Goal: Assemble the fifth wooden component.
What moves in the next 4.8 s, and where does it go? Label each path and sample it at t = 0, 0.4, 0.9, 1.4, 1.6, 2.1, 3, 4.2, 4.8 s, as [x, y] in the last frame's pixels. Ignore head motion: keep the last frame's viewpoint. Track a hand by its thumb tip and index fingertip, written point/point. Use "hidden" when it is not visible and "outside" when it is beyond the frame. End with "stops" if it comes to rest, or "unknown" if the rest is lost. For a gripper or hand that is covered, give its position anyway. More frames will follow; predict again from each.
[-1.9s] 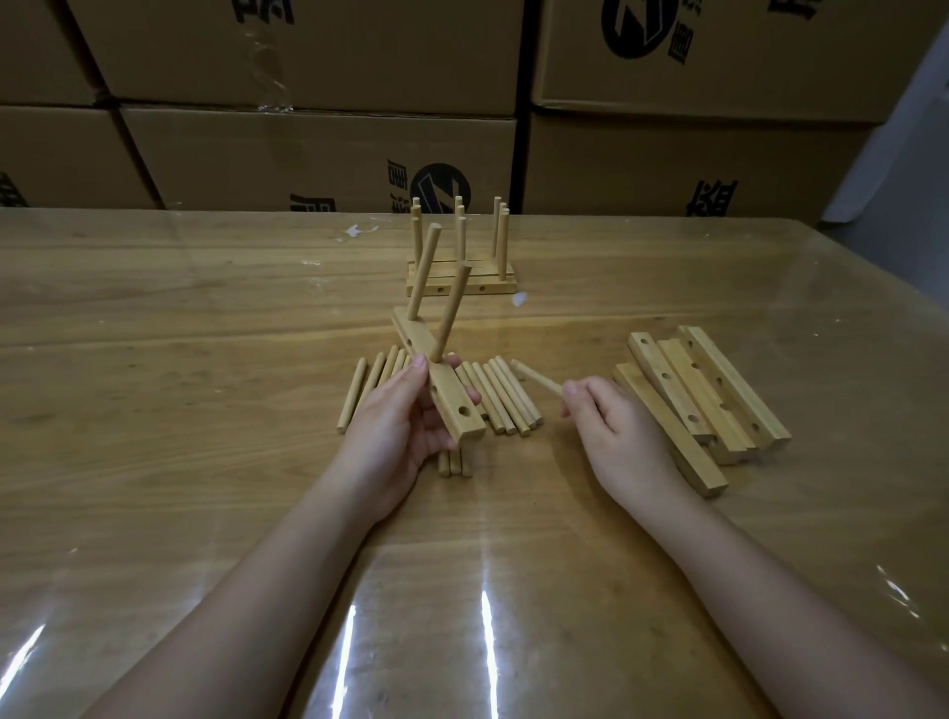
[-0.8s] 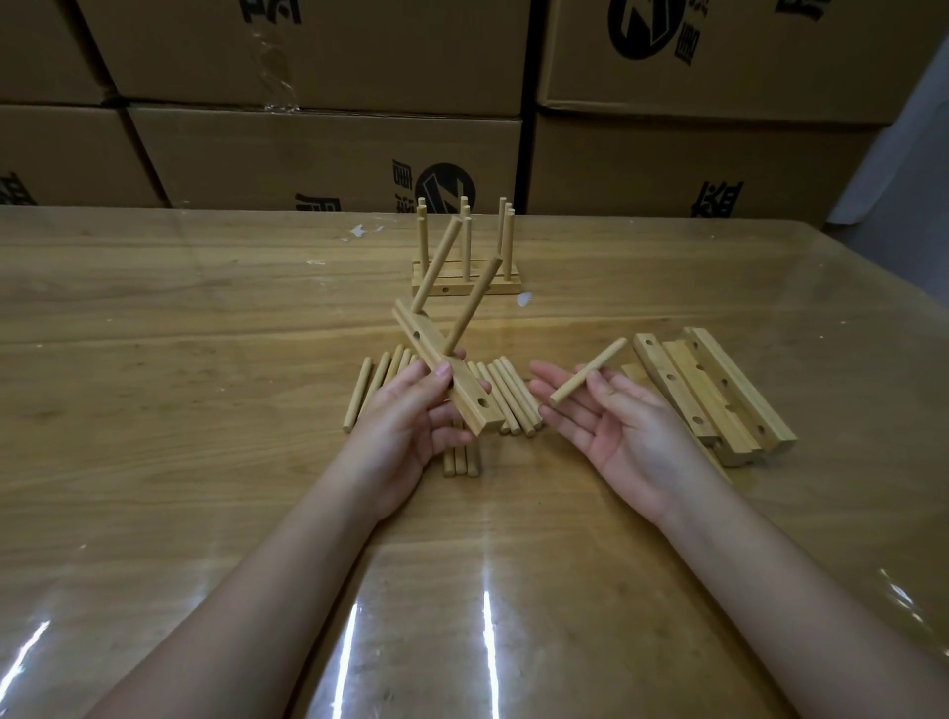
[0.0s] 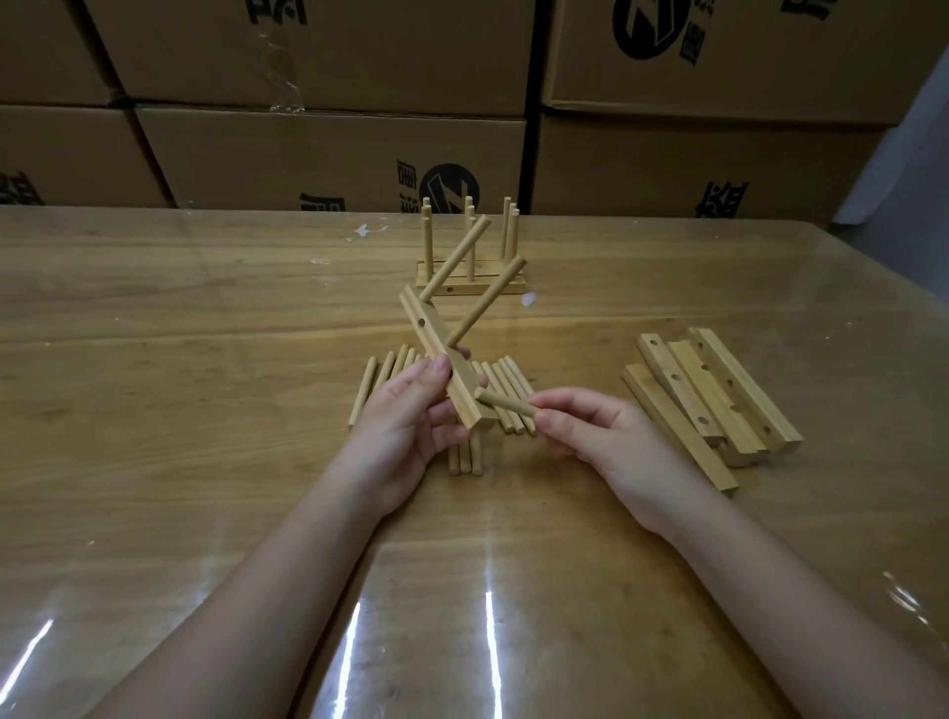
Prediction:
wooden dowel: [519, 406] [528, 405] [539, 399] [548, 400] [548, 401] [546, 406] [538, 399] [537, 408] [546, 412]
left hand: [450, 362]/[476, 355] [449, 368]/[470, 345] [466, 373]/[484, 355] [471, 380]/[487, 358] [471, 380]/[489, 358] [471, 386]/[488, 364] [463, 368]/[486, 360] [462, 375]/[487, 362] [472, 378]/[500, 365]
right hand: [535, 419]/[517, 404] [540, 407]/[525, 396] [562, 395]/[538, 382] [563, 395]/[545, 387] [563, 396]/[544, 386] [557, 401]/[539, 388] [586, 374]/[569, 375] [583, 381]/[582, 412] [590, 381]/[595, 424]

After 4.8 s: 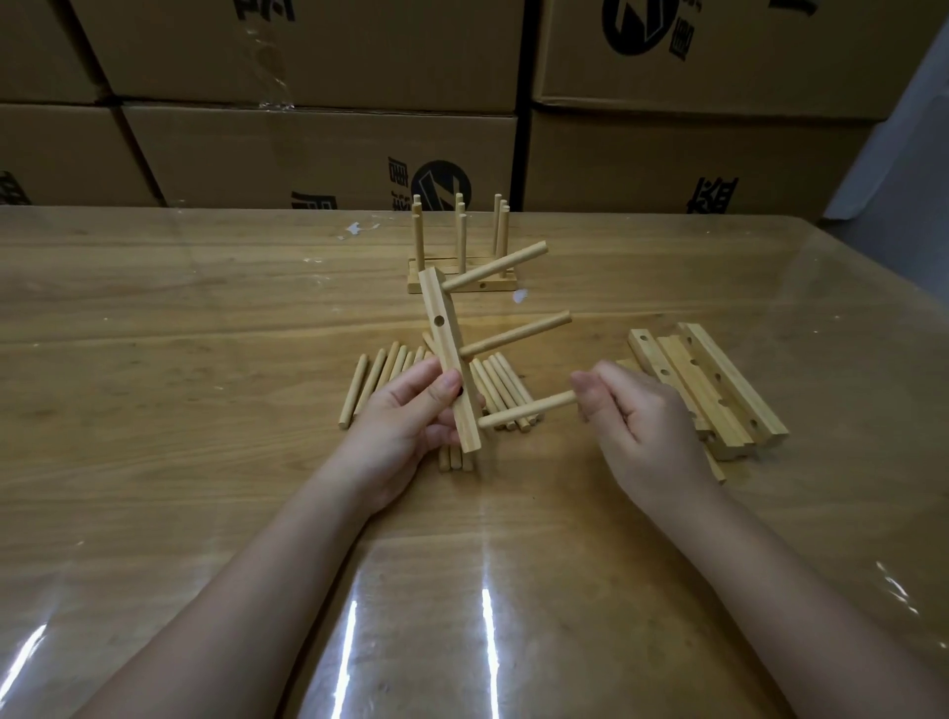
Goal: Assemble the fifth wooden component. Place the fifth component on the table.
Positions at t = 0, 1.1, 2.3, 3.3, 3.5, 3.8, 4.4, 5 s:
wooden bar with pegs: [449, 359] [472, 389] [494, 398] [444, 357] [426, 366] [431, 380] [441, 388] [488, 320]
wooden dowel: [534, 408] [510, 456] [517, 486] [511, 360] [512, 322] [516, 329] [521, 330] [538, 271]
left hand: [461, 374]/[489, 361] [470, 392]/[494, 407] [483, 398]/[516, 387] [450, 363]/[475, 356] [454, 372]/[473, 355] [471, 389]/[480, 379] [482, 402]/[472, 387] [497, 421]/[498, 401]
right hand: [576, 376]/[582, 419] [624, 344]/[628, 293] [606, 359]/[597, 341] [552, 389]/[525, 394] [519, 412]/[510, 407] [525, 403]/[523, 382] [522, 396]/[518, 377] [548, 322]/[549, 309]

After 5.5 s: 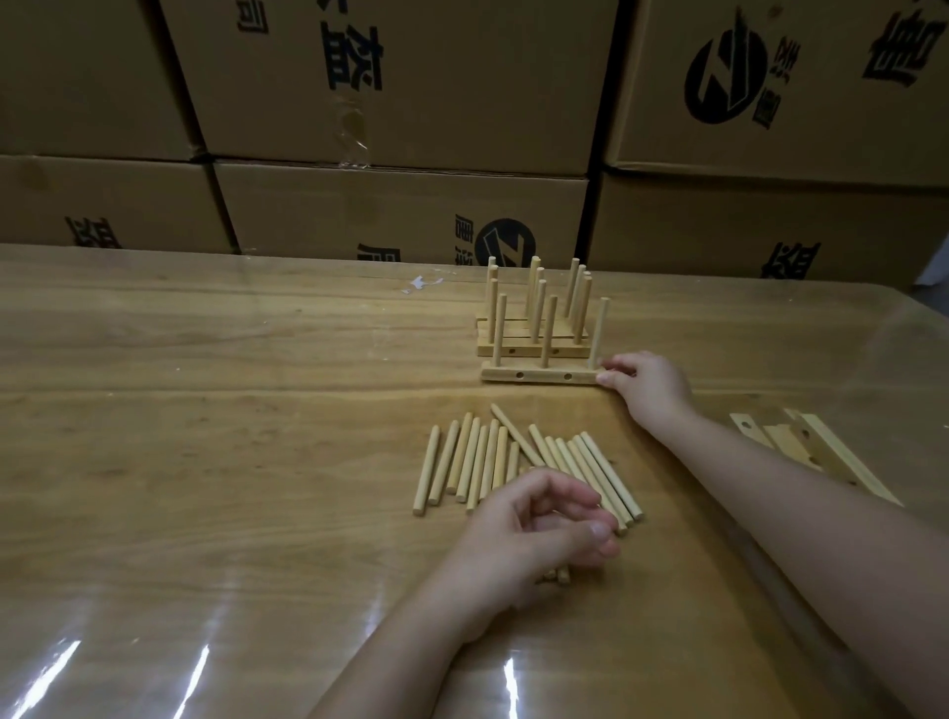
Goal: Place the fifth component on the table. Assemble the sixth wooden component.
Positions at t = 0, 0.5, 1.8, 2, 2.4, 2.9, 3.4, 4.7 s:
wooden bar with pegs: [543, 375] [537, 360] [533, 358] [533, 357] [531, 353] [540, 357] stops
wooden dowel: [598, 332] [590, 324] [587, 319] [587, 319] [585, 316] [593, 319] stops
wooden bar with holes: [828, 563] [828, 563] [828, 563] [828, 563] [828, 563] [828, 563] [828, 563] [635, 513]
left hand: [602, 534]/[600, 506] [604, 535]/[601, 504] [597, 518]/[596, 498] [598, 523]/[595, 502] [607, 523]/[598, 497] [594, 528]/[592, 504] [598, 520]/[593, 500] [574, 484]/[588, 483]
right hand: [601, 371]/[599, 359] [593, 356]/[597, 346] [555, 351]/[600, 341] [555, 352]/[597, 342] [556, 347]/[592, 345] [600, 385]/[602, 375] [635, 502]/[622, 498] [643, 510]/[639, 466]

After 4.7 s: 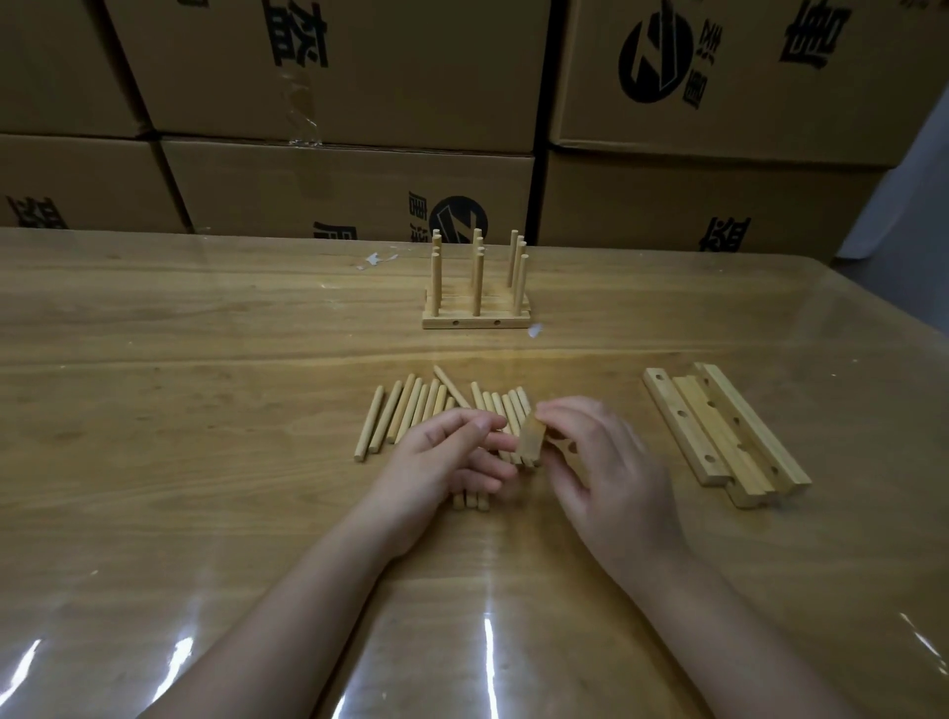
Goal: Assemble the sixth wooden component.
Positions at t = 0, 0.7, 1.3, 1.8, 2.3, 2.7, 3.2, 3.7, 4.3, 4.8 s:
wooden bar with holes: [531, 439] [471, 418] [464, 393] [482, 417] [441, 428] [437, 433] [441, 420] [435, 400] [466, 394] [489, 400]
wooden dowel: [526, 403] [526, 403] [550, 421] [549, 418] [554, 420] [558, 421] [575, 422] [571, 412] [578, 392] [574, 390]
left hand: [490, 423]/[507, 426] [475, 404]/[496, 401] [466, 413]/[480, 380] [454, 389]/[491, 396] [463, 406]/[484, 401] [429, 388]/[487, 401] [431, 376]/[481, 389] [426, 376]/[478, 386] [458, 395]/[483, 411] [477, 408]/[494, 368]
right hand: [545, 441]/[539, 402] [531, 449]/[518, 395] [552, 437]/[541, 418] [549, 442]/[542, 419] [564, 439]/[555, 407] [572, 439]/[559, 423] [595, 420]/[578, 393] [587, 409]/[560, 416] [580, 405]/[569, 384] [586, 400]/[559, 411]

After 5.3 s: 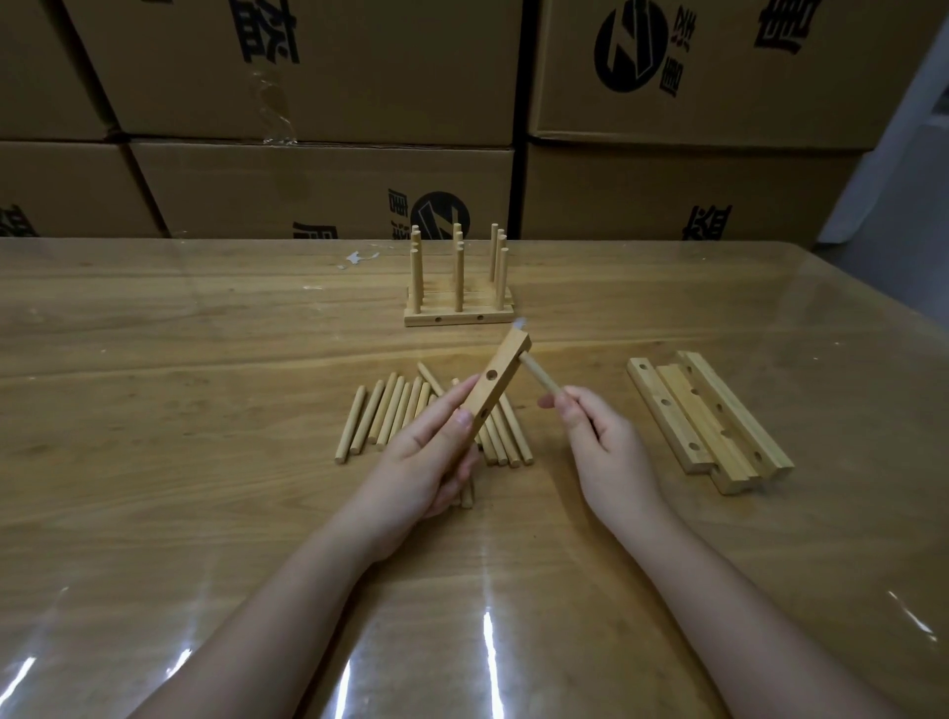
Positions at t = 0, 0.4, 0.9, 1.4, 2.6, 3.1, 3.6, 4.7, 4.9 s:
wooden bar with holes: [480, 400] [483, 399] [480, 401] [482, 408] [466, 397] [468, 400] [453, 396] [405, 392] [404, 380]
wooden dowel: [552, 385] [555, 387] [554, 393] [557, 397] [545, 376] [547, 384] [529, 353] [424, 291] [404, 278]
wooden dowel: [516, 428] [516, 428] [516, 428] [516, 428] [516, 428] [516, 428] [516, 428] [550, 421] [573, 372]
left hand: [473, 417]/[490, 370] [472, 417]/[490, 373] [474, 416]/[487, 374] [474, 425]/[490, 378] [455, 408]/[474, 372] [460, 413]/[472, 370] [441, 399]/[461, 369] [396, 382]/[436, 390] [396, 376]/[438, 376]
right hand: [561, 396]/[536, 400] [565, 397]/[544, 390] [564, 405]/[544, 398] [565, 409]/[548, 403] [576, 391]/[567, 384] [583, 389]/[568, 417] [599, 380]/[570, 374] [555, 430]/[549, 397] [572, 399]/[574, 366]

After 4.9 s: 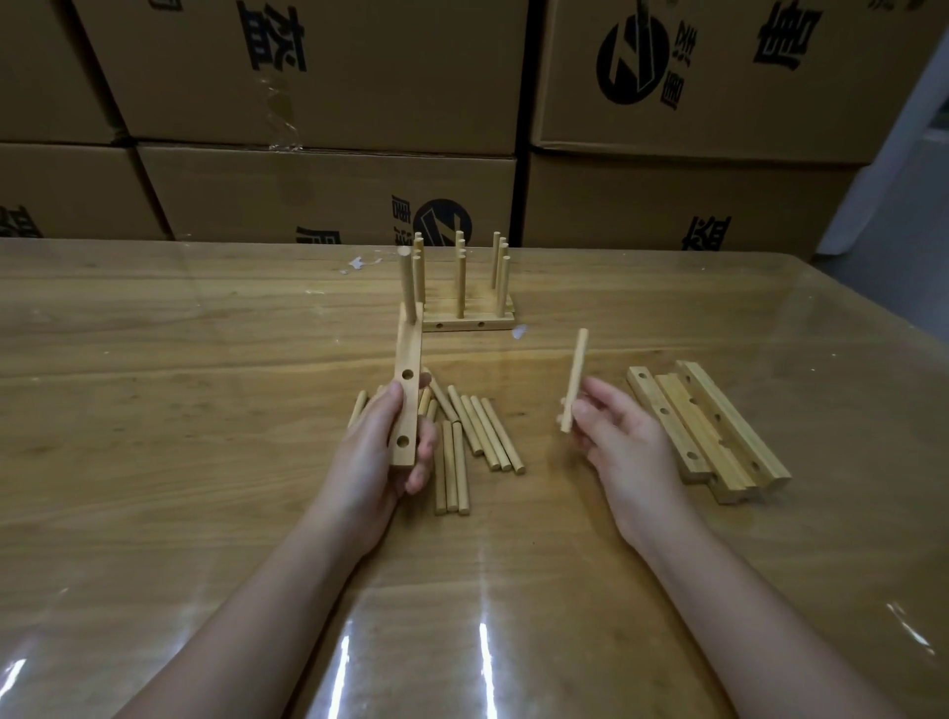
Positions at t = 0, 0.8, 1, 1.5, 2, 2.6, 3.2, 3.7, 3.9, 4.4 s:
wooden bar with holes: [406, 385] [440, 402] [446, 407] [457, 412] [473, 418] [481, 419] [485, 422] [467, 419] stops
wooden dowel: [408, 285] [477, 313] [490, 318] [512, 331] [538, 341] [546, 353] [555, 360] [525, 343] stops
wooden dowel: [574, 381] [573, 393] [556, 404] [534, 436] [521, 433] [521, 424] [521, 424] [524, 400] stops
left hand: [399, 382]/[440, 382] [427, 401]/[452, 447] [437, 404]/[456, 456] [450, 414]/[464, 456] [465, 424]/[498, 420] [484, 439]/[500, 417] [494, 449]/[501, 412] [466, 423]/[489, 432] [469, 425]/[491, 434] [472, 427]/[491, 425]
right hand: [572, 407]/[575, 375] [562, 410]/[544, 391] [542, 424]/[528, 403] [533, 430]/[518, 407] [520, 432]/[509, 418] [529, 424]/[513, 405] [529, 427]/[515, 396] [584, 398]/[572, 375] [575, 398]/[565, 378] [573, 399]/[567, 392]

